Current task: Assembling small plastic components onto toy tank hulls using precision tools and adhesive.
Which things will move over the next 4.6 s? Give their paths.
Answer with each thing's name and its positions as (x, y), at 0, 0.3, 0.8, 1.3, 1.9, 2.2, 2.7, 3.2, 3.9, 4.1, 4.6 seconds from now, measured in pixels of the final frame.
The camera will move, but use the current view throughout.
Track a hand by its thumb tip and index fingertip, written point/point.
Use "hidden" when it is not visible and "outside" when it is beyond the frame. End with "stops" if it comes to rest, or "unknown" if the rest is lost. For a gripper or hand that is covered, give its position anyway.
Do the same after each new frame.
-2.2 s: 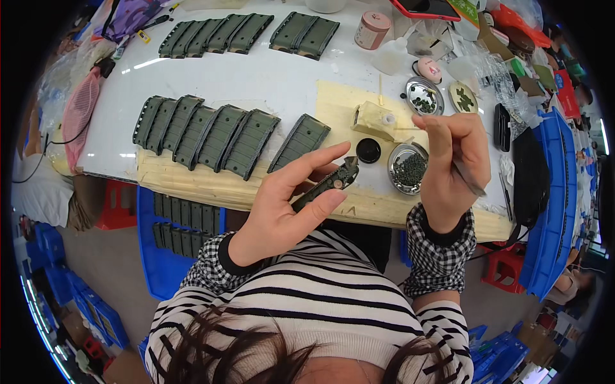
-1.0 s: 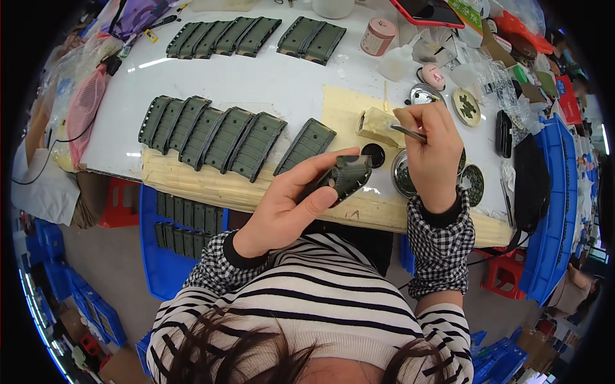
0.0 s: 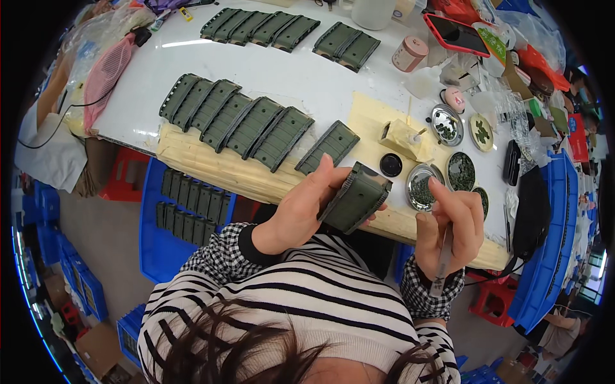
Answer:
metal tweezers: (445, 252) (389, 264) (424, 233) (415, 231) (442, 226) (460, 221) (445, 221) (439, 220) (419, 242) (415, 248) (392, 231)
green toy tank hull: (355, 198) (360, 197) (362, 209) (359, 209) (362, 206) (348, 196) (147, 99) (161, 95) (167, 84) hidden hidden
pair of green toy tank hulls: (184, 101) (184, 101) (184, 101) (184, 101) (184, 101) (184, 101) (184, 101) (184, 101) (186, 89) (179, 87) (150, 228)
left hand: (325, 152)/(377, 180) (343, 175)/(373, 185) (349, 180)/(381, 202) (349, 186)/(374, 207) (343, 171)/(378, 195) (346, 207)/(360, 170) (154, 94)/(143, 89) (194, 121)/(183, 91) (191, 107)/(175, 74) (187, 95)/(166, 64) (160, 233)/(133, 226)
right hand: (403, 212)/(427, 182) (365, 223)/(379, 192) (380, 225)/(397, 209) (375, 222)/(388, 209) (417, 219)/(422, 203) (447, 216)/(451, 200) (429, 213)/(430, 203) (414, 208)/(418, 199) (388, 235)/(396, 222) (386, 240)/(394, 226) (374, 234)/(379, 214)

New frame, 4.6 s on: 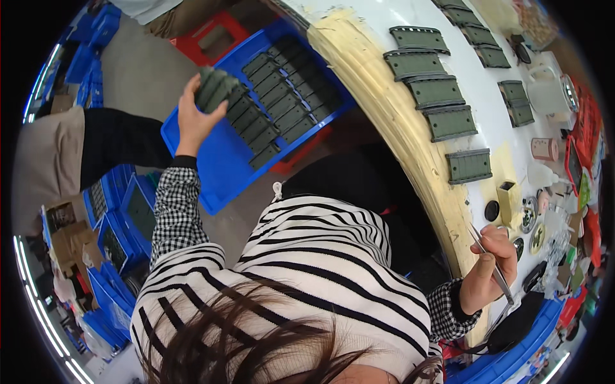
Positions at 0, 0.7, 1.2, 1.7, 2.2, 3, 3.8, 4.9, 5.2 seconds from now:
metal tweezers: (491, 261) (486, 267) (486, 279) (484, 275) (484, 270) (474, 262) (480, 259) (474, 253) (482, 271)
pair of green toy tank hulls: (217, 90) (236, 98) hidden hidden hidden hidden hidden hidden hidden
bunch of three green toy tank hulls: (423, 65) (423, 65) (423, 65) (425, 61) (243, 37) (230, 98) hidden hidden hidden
green toy tank hull: (451, 123) (451, 123) (451, 123) (451, 123) (451, 123) (451, 123) (227, 39) hidden hidden
left hand: (223, 102)/(200, 76) (252, 120)/(237, 96) (422, 104)/(442, 60) (412, 90)/(439, 61) (249, 56)/(235, 15) (216, 127)/(207, 116) (222, 56)/(212, 39) (241, 30)/(236, 21) (529, 129)/(530, 112)
right hand: (484, 255)/(484, 241) (472, 252)/(479, 244) (469, 263)/(477, 257) (466, 260)/(473, 253) (467, 257)/(473, 248) (459, 249)/(462, 237) (496, 268)/(467, 237) (488, 261)/(452, 227) (492, 284)/(463, 246)

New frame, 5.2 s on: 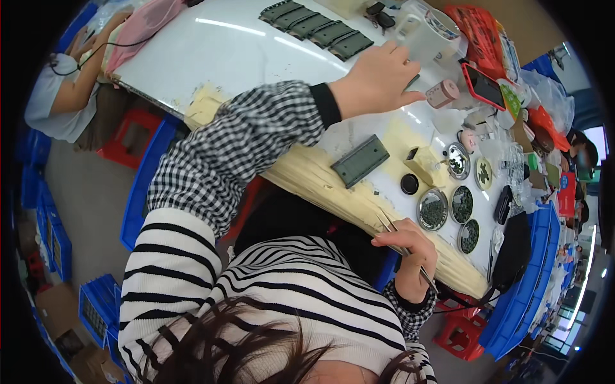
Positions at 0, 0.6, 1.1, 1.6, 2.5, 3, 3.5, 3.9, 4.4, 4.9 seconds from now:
metal tweezers: (407, 251) (458, 239) (454, 220) (457, 220) (435, 239) (425, 245) (423, 246) (423, 247) (448, 214) (440, 209)
green toy tank hull: (406, 81) (416, 79) (333, 129) (372, 171) (388, 200) (388, 198) (387, 198) (387, 198) (374, 175) (367, 171)
left hand: (413, 91)/(406, 75) (409, 85)/(435, 61) (350, 129)/(347, 102) (380, 154)/(390, 139) (397, 178)/(389, 201) (397, 182)/(391, 202) (398, 183)/(391, 203) (398, 183)/(390, 204) (388, 182)/(383, 142) (377, 169)/(379, 145)
right hand: (420, 258)/(382, 237) (443, 225)/(448, 210) (439, 207)/(437, 204) (441, 205)/(437, 202) (402, 234)/(408, 203) (390, 242)/(402, 207) (388, 242)/(400, 207) (388, 240)/(399, 207) (434, 198)/(424, 193) (423, 192)/(418, 188)

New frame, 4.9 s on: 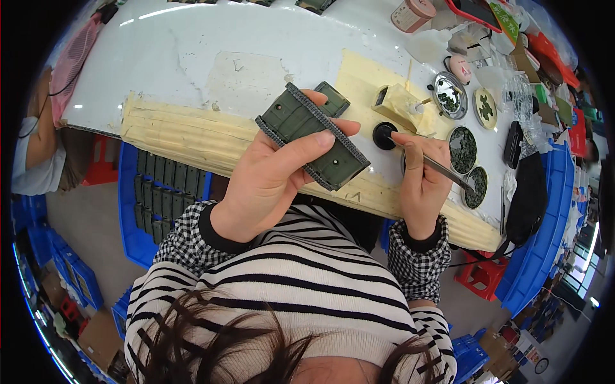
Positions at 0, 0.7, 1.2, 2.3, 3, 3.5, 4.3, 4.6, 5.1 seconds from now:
metal tweezers: (431, 163) (441, 199) (436, 196) (426, 223) (423, 238) (465, 230) (459, 241) (426, 247) (422, 242)
green toy tank hull: (312, 137) (322, 133) (323, 132) (321, 139) (328, 148) (320, 116) (340, 94) (346, 124) (343, 129)
left hand: (321, 134)/(324, 97) (319, 118)/(333, 98) (321, 121)/(334, 100) (322, 132)/(330, 99) (326, 142)/(334, 106) (290, 91)/(319, 70) (288, 64)/(360, 86) (305, 86)/(349, 85) (300, 97)/(341, 86)
right hand: (404, 144)/(398, 138) (432, 188)/(399, 162) (419, 179)/(393, 157) (389, 194)/(383, 176) (384, 208)/(387, 191) (475, 241)/(435, 184) (442, 241)/(430, 191) (379, 220)/(402, 191) (382, 212)/(398, 181)

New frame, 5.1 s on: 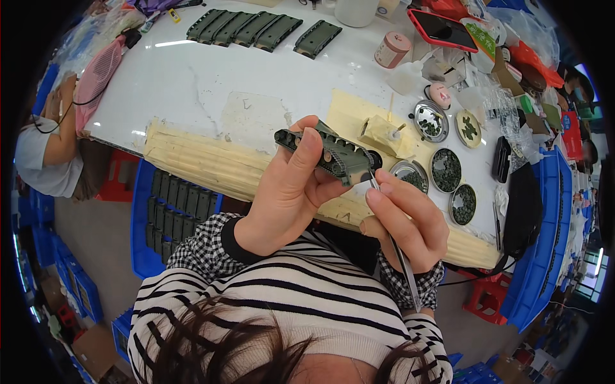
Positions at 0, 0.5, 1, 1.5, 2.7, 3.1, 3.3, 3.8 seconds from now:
metal tweezers: (397, 245) (405, 237) (417, 230) (413, 237) (431, 243) (459, 207) (444, 195) (441, 188)
green toy tank hull: (327, 155) (325, 155) (327, 159) (328, 162) (339, 149) (321, 155) (323, 157) (335, 172)
left hand: (291, 130)/(326, 121) (291, 135)/(319, 113) (318, 156)/(315, 98) (318, 164)/(309, 102) (300, 122)/(363, 138) (322, 155)/(332, 120) (331, 166)/(335, 129) (336, 166)/(346, 137)
right hand: (362, 222)/(369, 191) (364, 222)/(376, 193) (380, 213)/(386, 192) (381, 209)/(382, 192) (404, 245)/(403, 204) (444, 190)/(432, 183) (423, 181)/(419, 179) (417, 174)/(417, 173)

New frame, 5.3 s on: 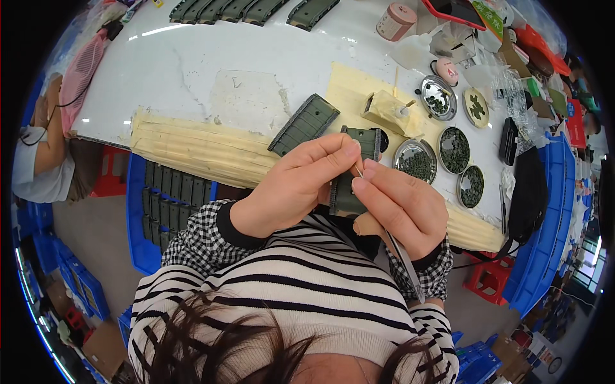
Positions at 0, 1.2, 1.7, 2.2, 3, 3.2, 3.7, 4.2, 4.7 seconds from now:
metal tweezers: (392, 238) (451, 184) (420, 163) (421, 209) (411, 212) (408, 214) (403, 226) (402, 231) (394, 233)
green toy tank hull: (354, 173) (344, 148) (321, 135) (327, 130) stops
left hand: (348, 142)/(358, 165) (331, 139)/(335, 92) (304, 119)/(308, 84) (314, 118)/(315, 85) (312, 117)/(314, 87) (313, 118)/(314, 87) (315, 120)/(320, 84) stops
right hand: (356, 212)/(362, 181) (418, 160)/(410, 152) (389, 147)/(387, 140) (388, 190)/(374, 172) (373, 186)/(366, 169) (372, 190)/(364, 172) (354, 211)/(359, 180) (349, 214)/(359, 181) (348, 213)/(358, 182)

